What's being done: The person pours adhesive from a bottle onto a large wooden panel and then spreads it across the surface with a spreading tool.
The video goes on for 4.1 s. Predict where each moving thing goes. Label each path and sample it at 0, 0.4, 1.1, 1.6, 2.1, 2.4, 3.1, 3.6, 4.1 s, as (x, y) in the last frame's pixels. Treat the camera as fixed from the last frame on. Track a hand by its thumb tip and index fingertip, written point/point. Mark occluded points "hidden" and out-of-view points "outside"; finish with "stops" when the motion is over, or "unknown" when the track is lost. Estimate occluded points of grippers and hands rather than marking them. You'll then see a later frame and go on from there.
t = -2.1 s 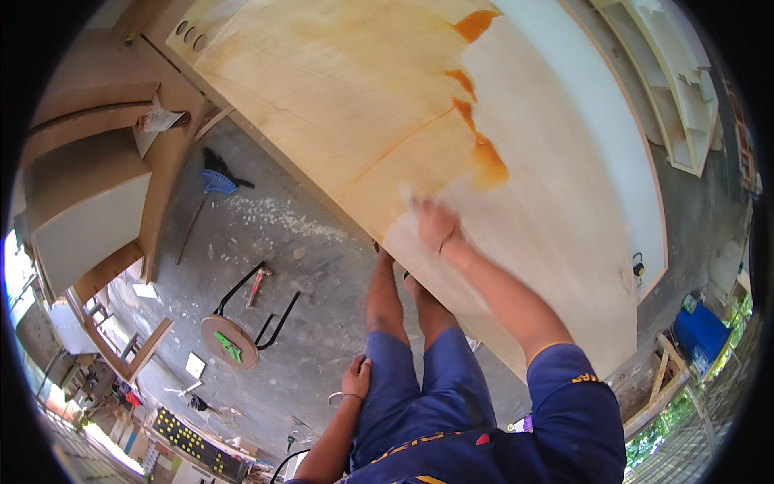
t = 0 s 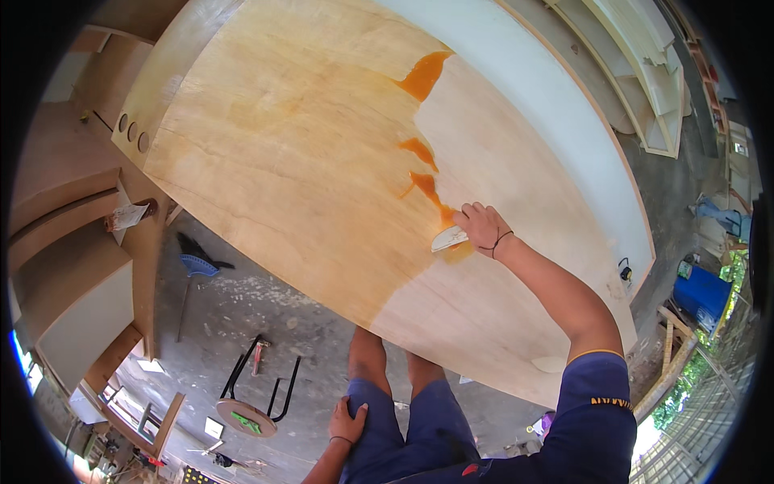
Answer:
white plastic glue spreader: (450, 238) (392, 142) (495, 46) (457, 157) (514, 67) (435, 184) (458, 202) (540, 151) (576, 139)
left hand: (365, 407)/(346, 397) (362, 403)/(345, 395) (357, 401)/(339, 394) stops
right hand: (469, 228)/(461, 223) (416, 138)/(413, 126) (494, 54)/(521, 46) (470, 167)/(481, 151) (520, 71)/(535, 63) (452, 196)/(456, 176) (473, 216)/(476, 195) (549, 162)/(562, 149) (582, 147)/(591, 141)

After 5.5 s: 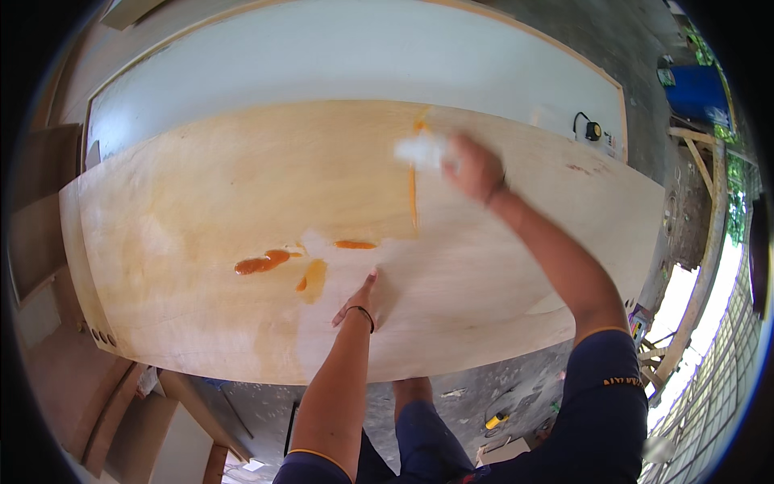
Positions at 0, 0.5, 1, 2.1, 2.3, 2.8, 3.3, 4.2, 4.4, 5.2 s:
white plastic glue spreader: (422, 151) (479, 69) (501, 92) (545, 229) (575, 257) (567, 229) (350, 210) (410, 222) (305, 251) (388, 256)
left hand: (374, 272)/(350, 304) (363, 275)/(360, 293) (371, 270)/(368, 288) (372, 268)/(373, 284) (370, 267)/(371, 282) (372, 323)/(370, 308) (387, 430)/(364, 418) (420, 421)/(401, 414) (427, 421)/(409, 414) (432, 416)/(416, 410)
right hand: (443, 164)/(447, 137) (497, 78)/(502, 62) (516, 97)/(522, 85) (547, 237)/(557, 231) (580, 261)/(600, 253) (568, 239)/(572, 228) (347, 232)/(348, 201) (410, 235)/(408, 219) (316, 271)/(313, 252) (402, 278)/(384, 261)

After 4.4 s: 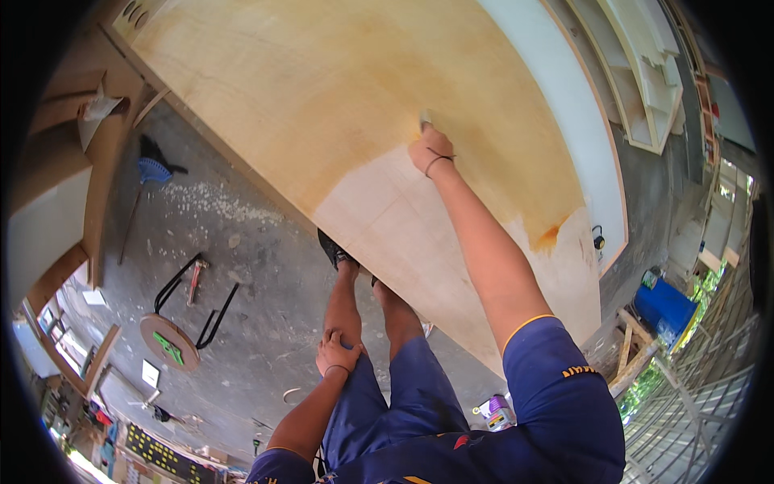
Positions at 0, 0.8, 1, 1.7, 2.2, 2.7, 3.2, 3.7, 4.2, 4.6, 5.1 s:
white plastic glue spreader: (426, 122) (472, 181) (439, 208) (333, 275) (448, 227) (393, 231) (469, 239) (533, 216) (385, 278) (528, 234) (402, 300)
left hand: (360, 348)/(342, 333) (368, 347)/(351, 332) (357, 353)/(339, 340) (360, 345)/(342, 334) (360, 351)/(341, 339) (369, 355)/(352, 340) (375, 360)/(359, 346) (408, 370)/(392, 358) (417, 373)/(402, 363) (414, 373)/(397, 364) (411, 373)/(396, 362)
right hand: (420, 140)/(423, 129) (462, 204)/(465, 182) (445, 226)/(441, 202) (351, 287)/(337, 269) (459, 243)/(453, 222) (400, 253)/(392, 230) (475, 255)/(467, 232) (530, 226)/(531, 205) (383, 292)/(369, 277) (530, 246)/(525, 225) (400, 313)/(389, 298)

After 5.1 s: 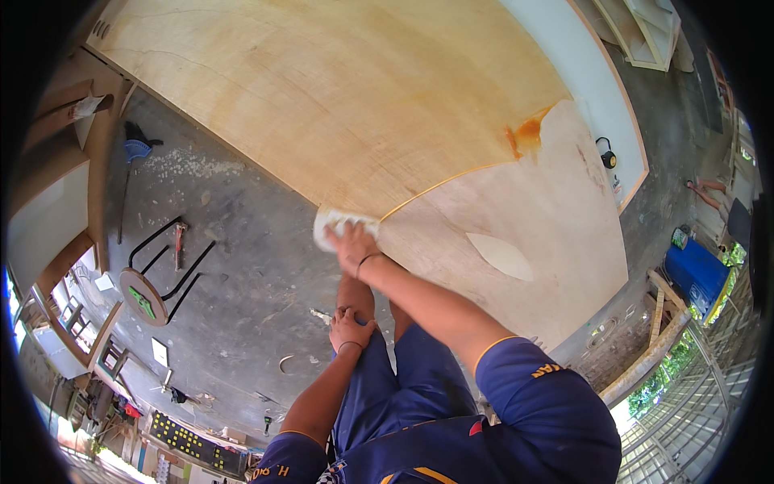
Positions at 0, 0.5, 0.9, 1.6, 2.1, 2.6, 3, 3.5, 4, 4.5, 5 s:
white plastic glue spreader: (343, 227) (505, 156) (361, 263) (485, 209) (398, 231) (498, 205) (494, 261) (557, 257) (500, 254) (509, 110) (595, 99)
left hand: (371, 324)/(354, 311) (370, 323)/(355, 312) (367, 324)/(350, 312) (371, 338)/(356, 327) (386, 362)/(374, 355) (393, 367)/(379, 357) (416, 304)/(396, 293) (446, 253)/(395, 275) (446, 261)/(398, 286) (454, 273)/(402, 290) (456, 272)/(404, 294)
right hand: (343, 243)/(328, 226) (509, 177)/(506, 150) (362, 281)/(348, 262) (488, 226)/(489, 206) (406, 248)/(394, 228) (492, 228)/(495, 208) (502, 266)/(513, 240) (558, 260)/(556, 256) (515, 252)/(515, 245) (516, 117)/(533, 104) (592, 104)/(614, 108)

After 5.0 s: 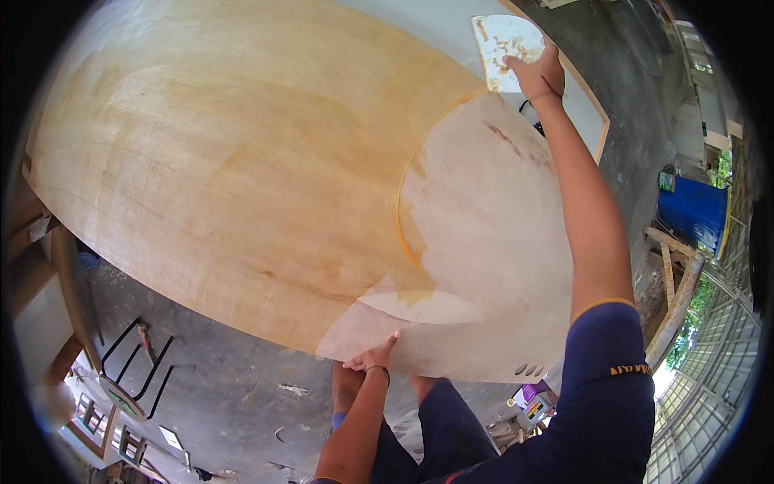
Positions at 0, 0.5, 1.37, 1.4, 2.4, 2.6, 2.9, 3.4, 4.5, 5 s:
white plastic glue spreader: (507, 51) (424, 215) (492, 133) (449, 208) (520, 184) (455, 265) (520, 141) (554, 154) (579, 141) (559, 228)
left hand: (396, 329)/(345, 363) (392, 327)/(340, 358) (375, 331)/(329, 361) (373, 330)/(329, 362) (370, 330)/(329, 359) (370, 329)/(344, 347) (366, 331)/(345, 347) (367, 329)/(346, 343) (359, 329)/(343, 341) (439, 289)/(412, 308)
right hand: (504, 58)/(538, 52) (447, 225)/(451, 206) (501, 150)/(518, 129) (491, 181)/(505, 157) (531, 196)/(543, 183) (473, 265)/(476, 257) (532, 153)/(542, 137) (561, 167)/(575, 155) (586, 149)/(597, 143) (565, 237)/(577, 229)

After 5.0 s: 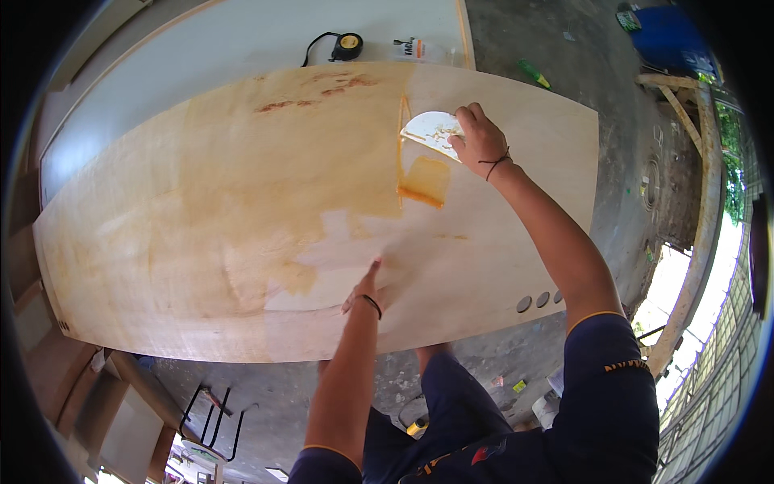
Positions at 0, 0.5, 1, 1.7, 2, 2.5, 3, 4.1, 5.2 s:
white plastic glue spreader: (434, 133) (403, 106) (435, 149) (479, 158) (483, 49) (516, 170) (534, 183) (268, 243) (274, 350)
left hand: (369, 262)/(365, 289) (374, 259)/(348, 309) (362, 271)/(349, 313) (360, 266)/(367, 278) (367, 262)/(374, 273) (374, 260)/(372, 280) (332, 263)/(360, 312) (408, 395)/(384, 393) (391, 412)/(370, 406)
right hand: (452, 139)/(459, 120) (425, 106)/(426, 86) (458, 144)/(458, 129) (498, 161)/(497, 139) (496, 52)/(502, 34) (522, 174)/(533, 169) (551, 185)/(553, 164) (286, 256)/(266, 244) (290, 357)/(270, 345)

